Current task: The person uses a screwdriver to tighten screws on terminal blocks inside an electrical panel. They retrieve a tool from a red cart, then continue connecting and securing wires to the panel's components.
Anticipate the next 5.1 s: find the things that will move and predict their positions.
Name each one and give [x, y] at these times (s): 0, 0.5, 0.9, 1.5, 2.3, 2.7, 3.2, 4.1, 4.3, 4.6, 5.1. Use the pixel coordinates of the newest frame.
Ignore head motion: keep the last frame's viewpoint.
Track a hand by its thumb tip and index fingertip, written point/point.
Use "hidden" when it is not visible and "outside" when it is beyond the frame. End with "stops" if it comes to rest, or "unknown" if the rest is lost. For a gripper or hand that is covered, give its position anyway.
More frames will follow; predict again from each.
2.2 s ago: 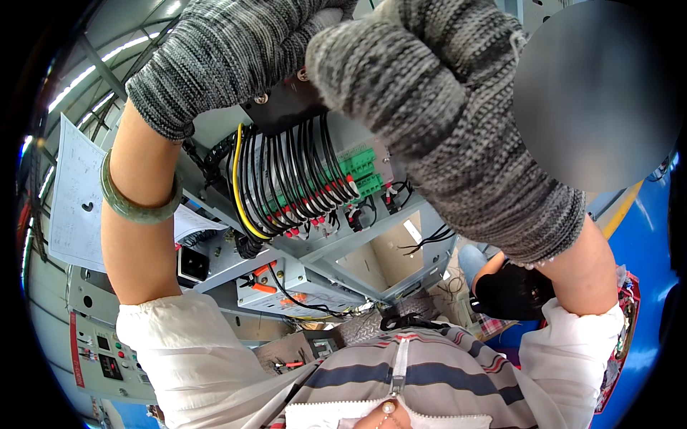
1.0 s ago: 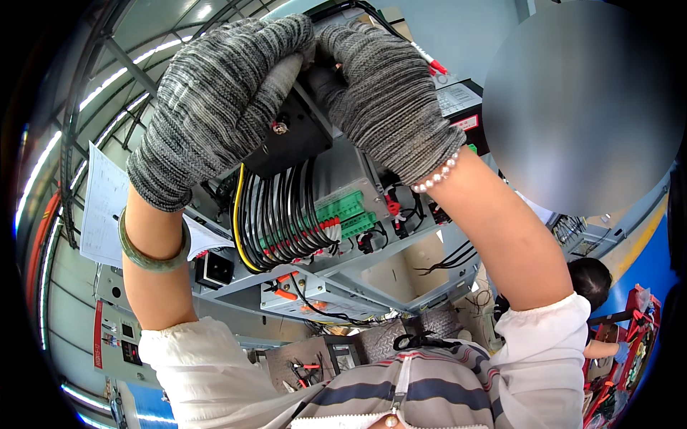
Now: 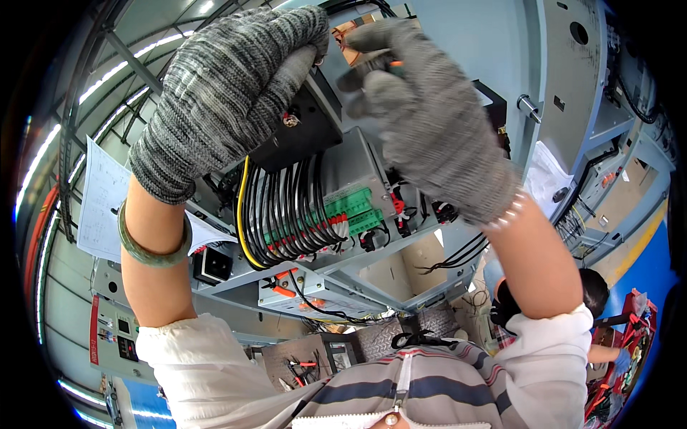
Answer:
screwdriver with green and orange handle: [376, 64] [478, 45] [426, 53] [347, 84] hidden hidden [340, 85] [358, 85] [361, 86] [464, 119] [470, 98]
left hand: [306, 60]/[309, 49] [315, 65]/[318, 53] [309, 55]/[320, 38] [318, 61]/[314, 49] [337, 96]/[342, 37] [327, 95]/[348, 38] [319, 74]/[335, 41] [343, 89]/[363, 33] [356, 92]/[385, 37] [317, 79]/[321, 50] [314, 109]/[318, 51]
right hand: [359, 84]/[341, 50] [514, 73]/[498, 35] [462, 90]/[447, 42] [371, 152]/[341, 93] [358, 203]/[314, 150] [348, 192]/[301, 135] [390, 147]/[378, 61] [388, 109]/[389, 37] [391, 111]/[394, 48] [448, 132]/[457, 61] [475, 116]/[485, 77]

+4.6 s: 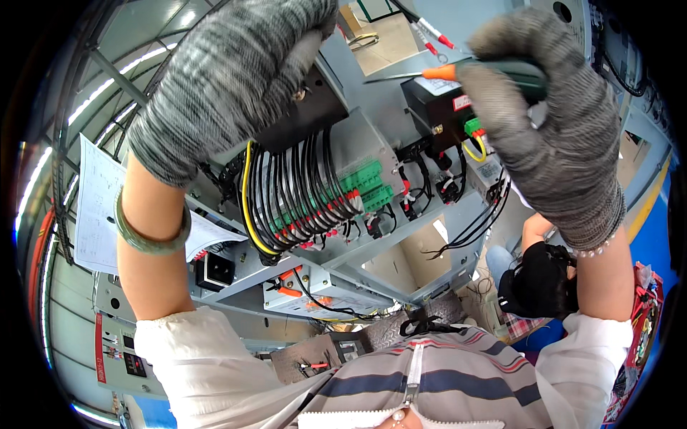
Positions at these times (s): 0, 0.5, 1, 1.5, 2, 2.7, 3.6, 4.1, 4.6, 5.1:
screwdriver with green and orange handle: [462, 72] [465, 52] [451, 54] [424, 52] [432, 47] [378, 46] [359, 64] [295, 54] [315, 51] [312, 61]
left hand: [316, 49]/[318, 24] [312, 83]/[314, 29] [322, 58]/[311, 24] [315, 24]/[313, 32] [336, 21]/[330, 36] [327, 23]/[319, 29] [330, 23]/[326, 25] [325, 21]/[325, 14] [330, 21]/[326, 19] [327, 23]/[324, 24]
right hand: [448, 86]/[448, 21] [471, 68]/[475, 33] [459, 80]/[463, 34] [447, 86]/[435, 41] [471, 84]/[442, 37] [431, 87]/[379, 53] [364, 100]/[361, 40] [375, 116]/[372, 85] [345, 71]/[341, 70] [321, 114]/[337, 120]

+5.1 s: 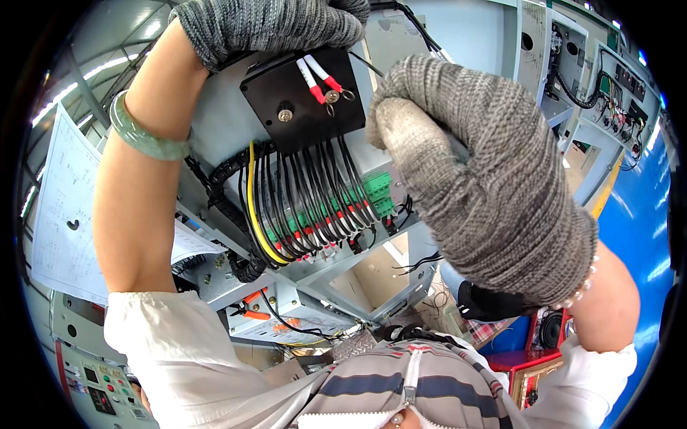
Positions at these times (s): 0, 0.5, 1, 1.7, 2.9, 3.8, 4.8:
screwdriver with green and orange handle: [378, 72] [438, 91] [440, 101] [439, 103] [450, 107] [385, 66] [384, 72]
right hand: [388, 120]/[382, 129] [440, 114]/[411, 79] [446, 114]/[426, 83] [443, 113]/[420, 78] [460, 117]/[436, 91] [424, 121]/[411, 100] [415, 108]/[413, 116]

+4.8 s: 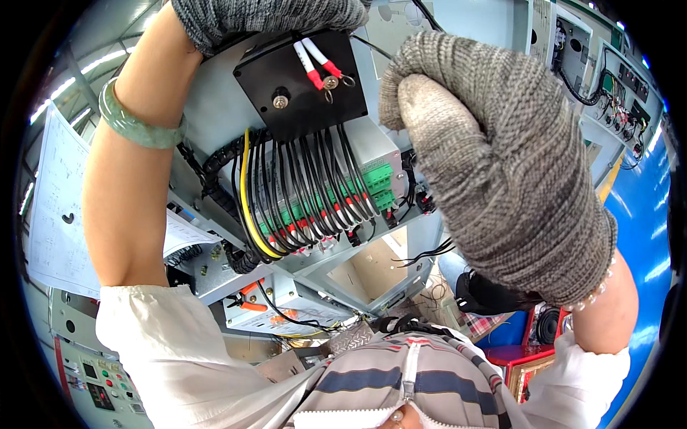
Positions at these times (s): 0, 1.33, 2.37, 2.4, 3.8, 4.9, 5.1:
screwdriver with green and orange handle: [386, 55] [390, 64] [431, 142] [434, 140] [442, 118] [474, 103] [471, 85]
left hand: [359, 25]/[344, 25] [366, 29]/[350, 30] [311, 52]/[320, 30] [308, 53]/[320, 31] [314, 49]/[322, 33] [368, 27]/[343, 37] [359, 27]/[333, 38]
right hand: [419, 92]/[416, 102] [446, 82]/[405, 78] [444, 169]/[423, 125] [444, 167]/[424, 123] [469, 157]/[457, 113] [489, 129]/[476, 90] [485, 119]/[472, 79]

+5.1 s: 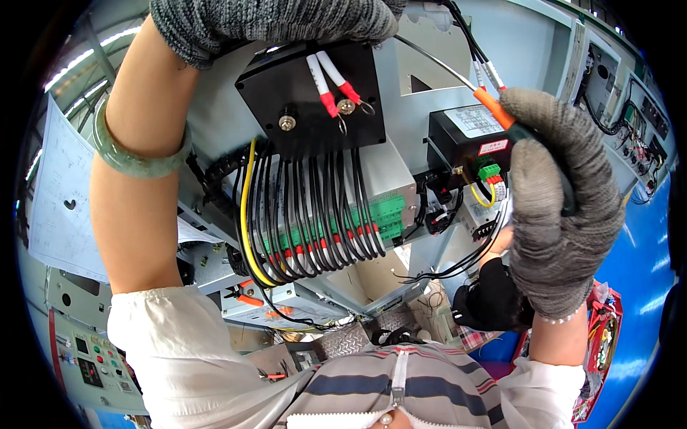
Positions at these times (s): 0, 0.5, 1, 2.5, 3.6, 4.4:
screwdriver with green and orange handle: [503, 118] [499, 132] [470, 118] [463, 112] [460, 106] [410, 69]
left hand: [388, 35]/[358, 43] [394, 30]/[367, 37] [398, 40]/[374, 41] [399, 34]/[385, 27] [392, 34]/[374, 30] [397, 34]/[380, 30]
right hand: [513, 159]/[505, 112] [513, 161]/[504, 115] [490, 165]/[483, 118] [479, 152]/[476, 104] [482, 186]/[469, 154] [460, 163]/[442, 124]

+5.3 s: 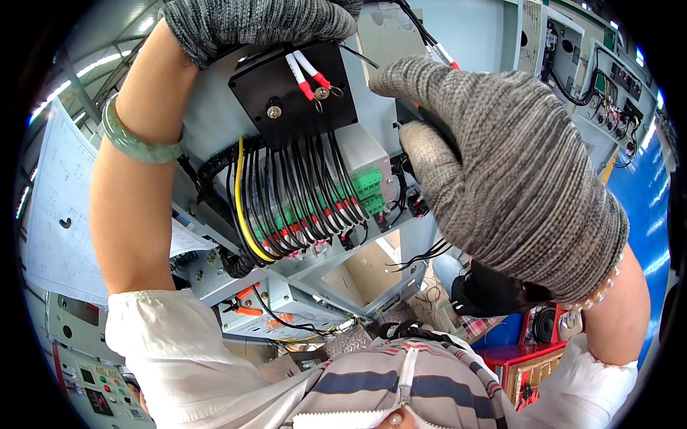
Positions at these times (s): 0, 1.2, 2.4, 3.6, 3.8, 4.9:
screwdriver with green and orange handle: [374, 64] [362, 50] [377, 54] [360, 53] [409, 69] [390, 71]
left hand: [352, 35]/[337, 37] [354, 35]/[341, 34] [350, 35]/[338, 34] [364, 37]/[351, 29] [373, 38]/[363, 26] [352, 34]/[339, 31]
right hand: [408, 120]/[386, 76] [468, 134]/[449, 96] [452, 99]/[432, 79] [467, 135]/[446, 118] [448, 102]/[428, 90] [416, 71]/[406, 72]

